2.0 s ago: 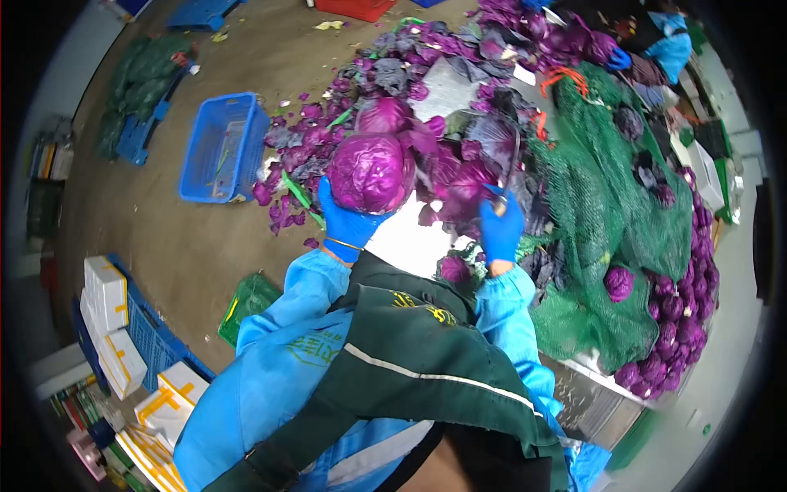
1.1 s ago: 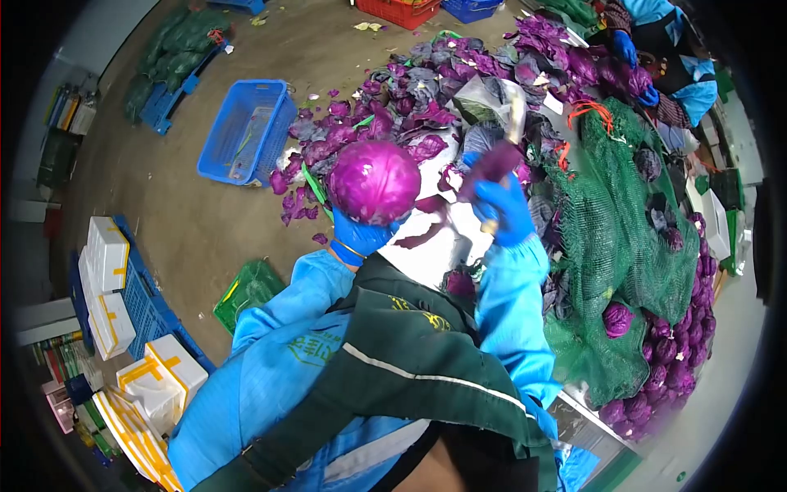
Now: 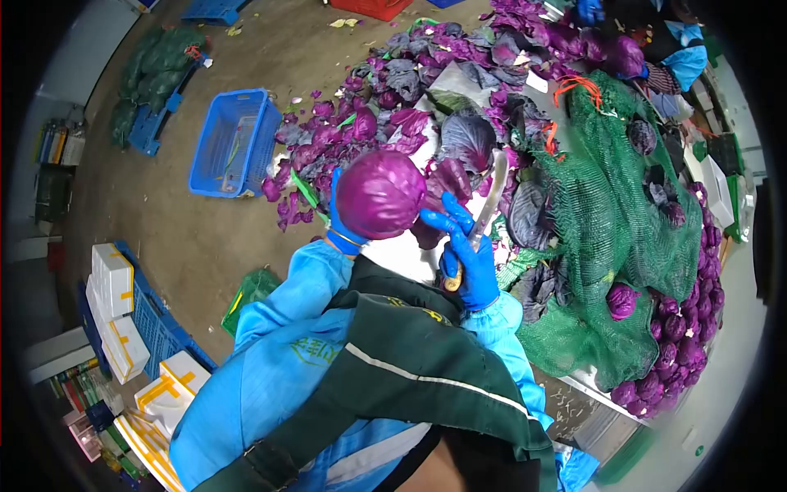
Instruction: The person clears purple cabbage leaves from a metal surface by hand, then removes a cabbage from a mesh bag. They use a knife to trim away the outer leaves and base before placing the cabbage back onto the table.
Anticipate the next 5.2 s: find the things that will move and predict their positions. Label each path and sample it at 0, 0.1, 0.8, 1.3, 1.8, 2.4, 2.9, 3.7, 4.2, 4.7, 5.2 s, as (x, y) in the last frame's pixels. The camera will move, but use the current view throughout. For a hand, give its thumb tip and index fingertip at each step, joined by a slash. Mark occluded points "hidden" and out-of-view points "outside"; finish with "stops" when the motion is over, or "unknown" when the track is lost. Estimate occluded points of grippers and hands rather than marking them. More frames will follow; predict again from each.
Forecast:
purple cabbage head: (380, 194) (374, 194) (436, 207) (432, 199) (435, 189) (441, 191) (421, 198) (423, 212) (426, 217) (421, 223) (412, 229)
knife with wooden handle: (484, 218) (483, 211) (483, 231) (466, 215) (450, 204) (484, 184) (480, 182) (495, 194) (481, 184) (464, 193) (505, 184)
left hand: (355, 178)/(385, 170) (351, 180)/(384, 169) (417, 216)/(411, 185) (424, 232)/(398, 162) (436, 223)/(422, 156) (441, 222)/(422, 156) (430, 215)/(404, 167) (419, 239)/(425, 175) (415, 244)/(432, 169) (418, 206)/(424, 183) (417, 252)/(418, 186)
right hand: (457, 232)/(446, 204) (453, 218)/(453, 194) (471, 230)/(460, 225) (459, 226)/(486, 198) (455, 227)/(472, 190) (475, 193)/(485, 175) (451, 191)/(473, 175) (478, 204)/(482, 190) (480, 194)/(480, 179) (451, 222)/(453, 197) (481, 197)/(480, 193)

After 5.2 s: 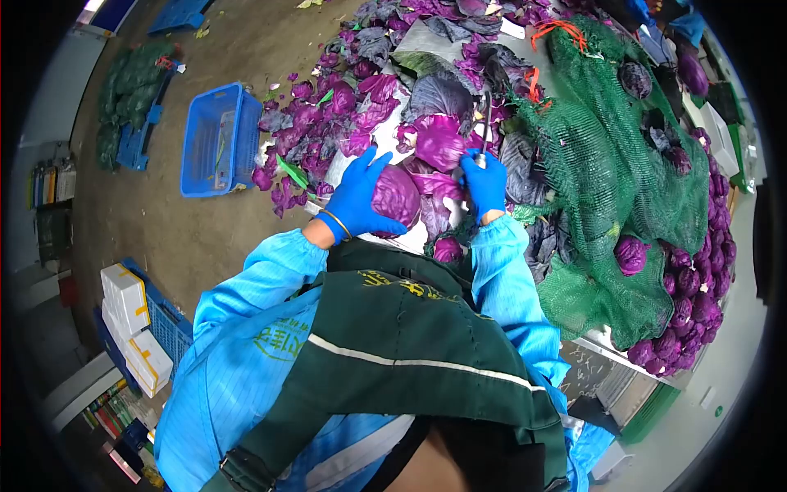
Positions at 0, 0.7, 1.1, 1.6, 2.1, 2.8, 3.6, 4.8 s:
purple cabbage head: (389, 199) (387, 158) (397, 157) (379, 158) (408, 153) (413, 151) (424, 148) (380, 170)
knife with wooden handle: (486, 138) (436, 151) (431, 150) (477, 136) (431, 154) (447, 140) hidden (434, 172)
left hand: (397, 223)/(387, 153) (397, 178)/(363, 124) (406, 184)/(371, 125) (320, 136)/(373, 131) (414, 189)/(376, 128) (422, 187)/(387, 115) (429, 186)/(395, 121) (392, 194)/(355, 133)
right hand: (460, 155)/(460, 151) (414, 185)/(439, 145) (425, 185)/(438, 152) (453, 157)/(462, 129) (441, 175)/(451, 140) (446, 152)/(456, 125) (439, 167)/(449, 123) (421, 181)/(432, 154)

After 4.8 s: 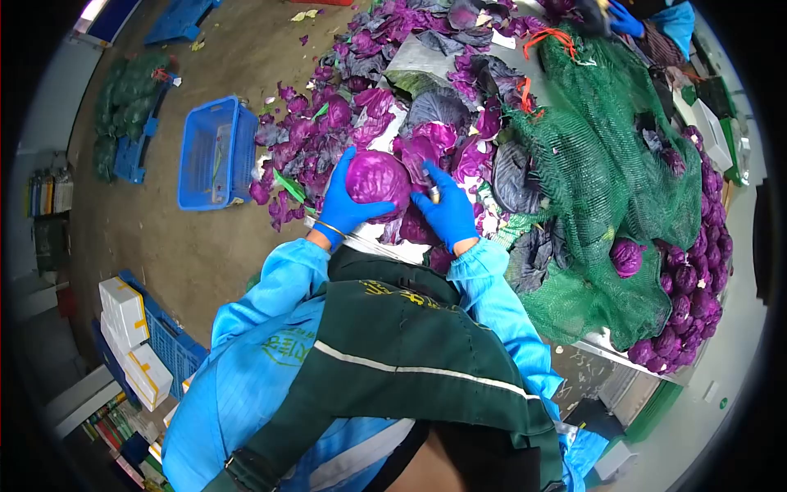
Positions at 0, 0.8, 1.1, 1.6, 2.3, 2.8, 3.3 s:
purple cabbage head: (378, 184) (377, 172) (381, 171) (378, 177) (375, 153) (404, 158) (414, 157)
knife with wooden handle: (430, 184) (459, 150) (457, 130) (488, 157) (439, 213) (494, 148) (448, 168)
left hand: (390, 207)/(353, 148) (367, 213)/(358, 124) (373, 212)/(367, 121) (360, 216)/(365, 135) (341, 147)/(369, 140) (365, 152)/(413, 164) (418, 189)/(397, 120)
right hand: (418, 194)/(428, 167) (429, 164)/(432, 126) (427, 163)/(432, 133) (464, 147)/(462, 138) (432, 261)/(434, 249) (459, 165)/(473, 140) (447, 189)/(452, 177)

